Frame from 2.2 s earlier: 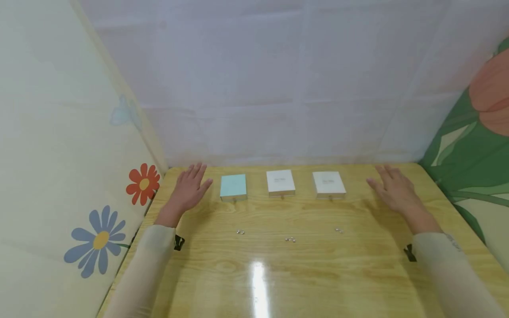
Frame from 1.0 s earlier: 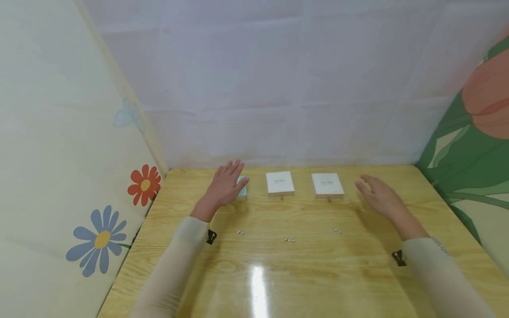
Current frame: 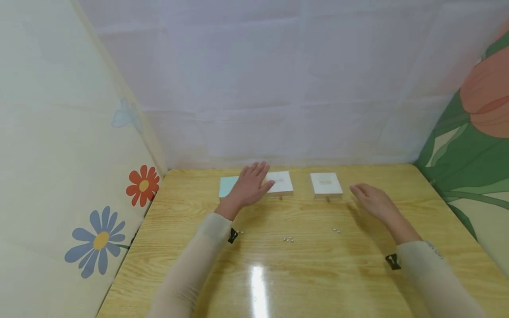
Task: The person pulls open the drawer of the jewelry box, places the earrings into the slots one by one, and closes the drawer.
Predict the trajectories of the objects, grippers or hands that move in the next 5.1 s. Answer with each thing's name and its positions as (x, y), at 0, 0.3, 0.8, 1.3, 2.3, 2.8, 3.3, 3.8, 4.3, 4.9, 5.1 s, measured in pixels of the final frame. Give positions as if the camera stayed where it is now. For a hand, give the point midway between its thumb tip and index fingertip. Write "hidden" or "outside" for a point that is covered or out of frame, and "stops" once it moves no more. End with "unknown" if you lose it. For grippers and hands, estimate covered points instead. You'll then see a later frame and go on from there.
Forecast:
left hand: (275, 173) (286, 174) (300, 176) (311, 180) (326, 186) (328, 186) unknown
right hand: (361, 185) (360, 187) (354, 192) (349, 196) (339, 203) (335, 205) stops

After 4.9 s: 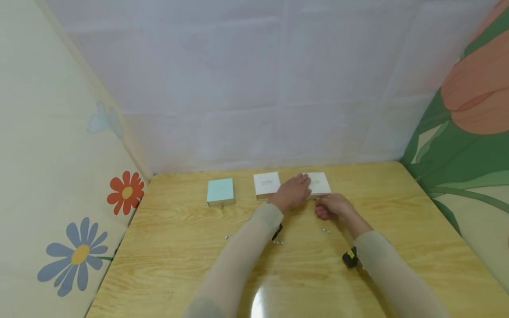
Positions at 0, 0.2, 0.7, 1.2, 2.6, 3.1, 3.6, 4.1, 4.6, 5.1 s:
right hand: (320, 205) (321, 206) (321, 208) (322, 209) (323, 214) (324, 216) (324, 216) (325, 219) stops

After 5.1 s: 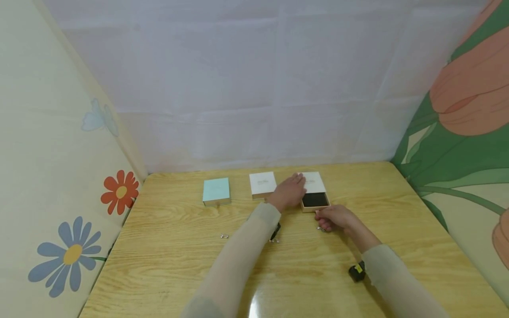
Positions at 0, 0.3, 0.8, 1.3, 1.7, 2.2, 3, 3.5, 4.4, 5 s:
right hand: (321, 219) (321, 218) (322, 219) (330, 219) (328, 222) (328, 230) stops

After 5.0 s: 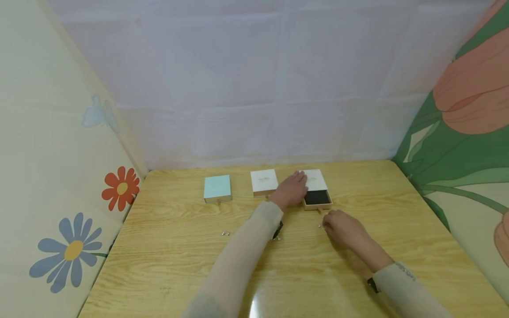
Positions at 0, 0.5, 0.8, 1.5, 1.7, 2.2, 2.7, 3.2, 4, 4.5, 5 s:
small silver earring: hidden hidden hidden hidden hidden (322, 208) (323, 204) (325, 200) (324, 196) stops
right hand: (330, 231) (332, 231) (331, 229) (329, 226) (328, 222) (329, 214) (329, 206) (331, 202) (330, 197) stops

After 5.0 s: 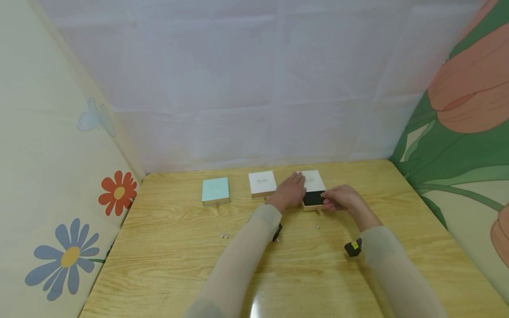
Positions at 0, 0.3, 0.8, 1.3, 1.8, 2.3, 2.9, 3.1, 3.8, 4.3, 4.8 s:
right hand: (328, 198) (328, 198) (326, 199) (325, 200) (325, 200) (329, 201) (329, 202) (329, 202) (327, 194) (322, 197) (320, 210)

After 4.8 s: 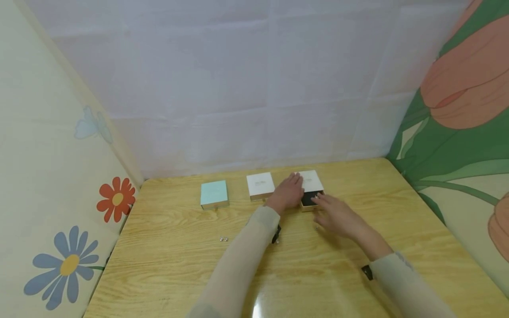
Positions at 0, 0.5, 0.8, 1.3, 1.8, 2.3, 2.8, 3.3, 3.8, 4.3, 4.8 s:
small silver earring: (317, 228) hidden hidden hidden hidden hidden hidden (318, 229) (318, 227) (317, 222) (316, 217)
right hand: (319, 209) (321, 218) (321, 220) (322, 230) (322, 232) (324, 234) (324, 234) (323, 234) (323, 232) (323, 225) (322, 218)

